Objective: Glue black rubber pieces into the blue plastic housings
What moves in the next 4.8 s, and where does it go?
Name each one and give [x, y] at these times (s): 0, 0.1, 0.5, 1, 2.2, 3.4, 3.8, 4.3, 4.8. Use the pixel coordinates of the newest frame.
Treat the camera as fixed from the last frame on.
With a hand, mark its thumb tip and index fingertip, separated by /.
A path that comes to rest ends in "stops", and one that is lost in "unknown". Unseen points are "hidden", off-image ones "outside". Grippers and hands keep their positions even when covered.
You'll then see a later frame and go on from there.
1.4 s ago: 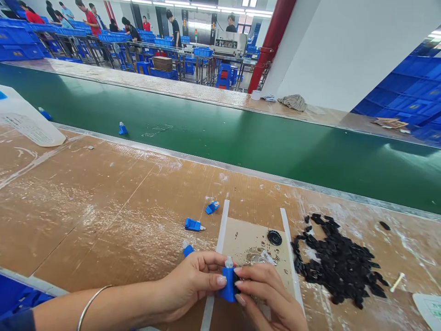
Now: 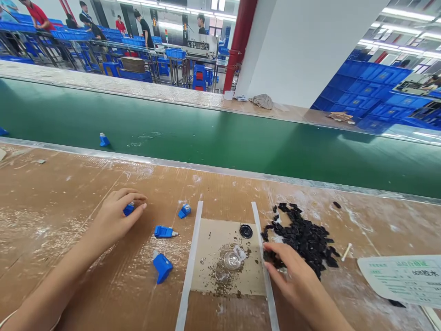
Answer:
blue plastic housing: [163, 268] [163, 268] [162, 269] hidden [186, 286] [153, 228] [131, 227] [98, 226] [59, 225]
blue plastic housing: [104, 141] [104, 141] [104, 141] [104, 141] [104, 141] [104, 141] [104, 141] [167, 147] [173, 153]
black rubber piece: [267, 257] [264, 261] [237, 266] [235, 265] [195, 286] hidden hidden hidden hidden
left hand: [145, 205]/[146, 204] [149, 210]/[150, 212] [148, 266]/[157, 259] unknown
right hand: [270, 262]/[263, 249] [268, 267]/[264, 251] [243, 273]/[234, 253] [243, 269]/[230, 252] [202, 295]/[198, 286] [279, 255]/[276, 246] [267, 236]/[259, 234] [266, 241]/[262, 238] [271, 251]/[264, 246]

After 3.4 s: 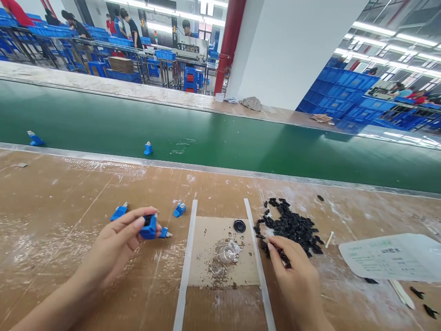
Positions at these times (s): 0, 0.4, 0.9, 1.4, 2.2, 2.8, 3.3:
blue plastic housing: [149, 226] [125, 226] [91, 227] [49, 227] stops
blue plastic housing: [148, 149] [148, 149] [160, 148] [166, 153] [107, 196] [182, 250] [183, 257]
black rubber piece: hidden hidden hidden [259, 240] hidden hidden [236, 258]
left hand: [148, 220]/[153, 212] [102, 206]/[108, 206] [164, 153]/[158, 145] [169, 160]/[167, 153] [117, 200]/[114, 203] [193, 261]/[193, 241] [191, 264]/[197, 252]
right hand: [270, 246]/[267, 238] [259, 230]/[251, 229] [258, 234]/[255, 232] [263, 244]/[257, 239] [266, 263]/[252, 255] [266, 281]/[250, 270] [243, 263]/[237, 241]

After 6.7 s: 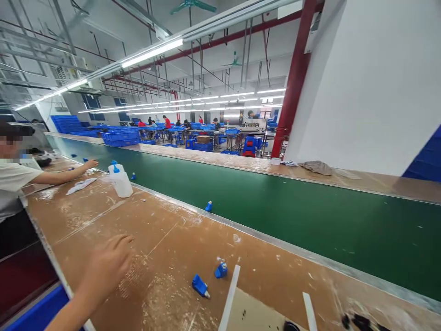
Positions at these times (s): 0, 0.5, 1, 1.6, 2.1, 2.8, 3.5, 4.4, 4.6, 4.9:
blue plastic housing: [209, 207] [208, 223] [208, 244] [209, 243] [205, 243] [206, 237] [208, 240] [212, 248] [221, 287] [227, 322]

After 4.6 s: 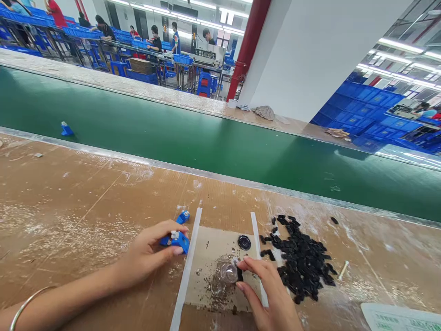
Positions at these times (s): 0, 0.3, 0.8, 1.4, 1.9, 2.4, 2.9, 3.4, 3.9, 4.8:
blue plastic housing: [165, 241] [165, 241] [165, 241] [165, 241] [165, 241] [165, 241] [158, 239] [173, 243] [196, 292] [184, 285]
blue plastic housing: [180, 241] [190, 271] [197, 286] [196, 294] [187, 279] [147, 252] [107, 224] stops
black rubber piece: [240, 273] [237, 274] [227, 287] [202, 296] hidden hidden hidden hidden hidden hidden
black rubber piece: hidden hidden hidden hidden hidden [275, 275] [248, 279] [230, 278] [209, 293] hidden
left hand: [179, 247]/[186, 233] [189, 278]/[199, 262] [193, 289]/[203, 263] [191, 300]/[203, 271] [188, 289]/[201, 267] [146, 201]/[138, 206] [154, 248]/[163, 233] [177, 249]/[184, 243] [193, 288]/[202, 285] [188, 280]/[196, 279]
right hand: [246, 281]/[244, 260] [242, 279]/[239, 261] [236, 296]/[238, 270] [205, 307]/[201, 301] outside/[191, 292] [273, 280]/[271, 264] [253, 290]/[249, 272] [237, 283]/[227, 262] [214, 303]/[216, 280] outside/[191, 290]

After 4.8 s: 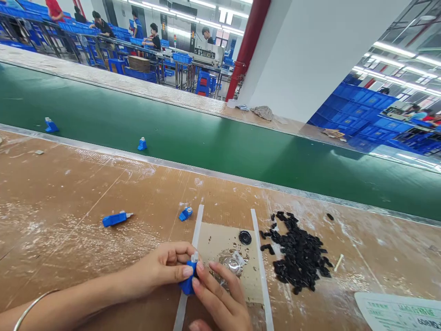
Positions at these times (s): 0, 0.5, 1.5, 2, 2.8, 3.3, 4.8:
blue plastic housing: [189, 277] [104, 237] stops
blue plastic housing: [142, 144] [142, 144] [189, 242] [191, 263] [187, 278] [188, 268] [128, 225]
black rubber piece: hidden hidden [241, 267] [234, 268] [202, 279] hidden hidden
left hand: [194, 270]/[201, 270] [154, 198]/[152, 200] [187, 238]/[200, 232] [193, 266]/[206, 259] [190, 284]/[208, 262] [190, 271]/[203, 260] [188, 215]/[190, 209]
right hand: [201, 320]/[198, 280] [266, 237]/[257, 231] [245, 273]/[244, 250] [239, 275]/[231, 258] [207, 289]/[203, 281] [192, 294]/[189, 272] [274, 254]/[267, 256]

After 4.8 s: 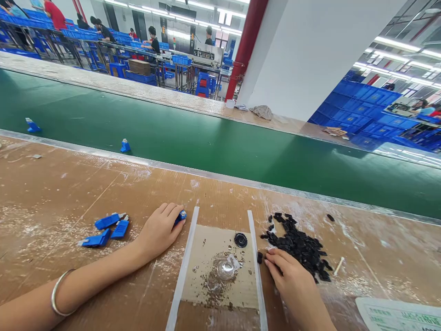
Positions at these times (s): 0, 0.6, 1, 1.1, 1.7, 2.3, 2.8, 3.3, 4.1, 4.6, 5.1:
blue plastic housing: [181, 217] [180, 218] [191, 230] [193, 236] [193, 269] [192, 279] [195, 274] [188, 252] hidden hidden hidden
blue plastic housing: [125, 146] [125, 146] [125, 146] [125, 146] [125, 146] [125, 146] [125, 146] [125, 146] [125, 146] [125, 146] [204, 156]
black rubber piece: hidden [267, 270] [238, 272] [234, 271] [225, 279] [200, 274] [198, 275] hidden hidden hidden hidden
black rubber piece: hidden hidden hidden hidden hidden hidden hidden hidden [267, 265] [274, 250] hidden
left hand: [182, 218]/[185, 212] [182, 220]/[187, 212] [193, 238]/[195, 222] [195, 244]/[197, 230] [185, 271]/[192, 269] [185, 276]/[189, 280] [180, 290]/[192, 278] [174, 260]/[193, 252] [52, 247]/[79, 251] unknown
right hand: [269, 258]/[263, 260] [273, 275]/[275, 271] [244, 280]/[250, 279] [241, 281]/[245, 279] [229, 289]/[238, 284] [203, 284]/[205, 274] [201, 292]/[196, 278] [241, 273]/[239, 254] [266, 263]/[263, 264] [283, 252]/[271, 245] unknown

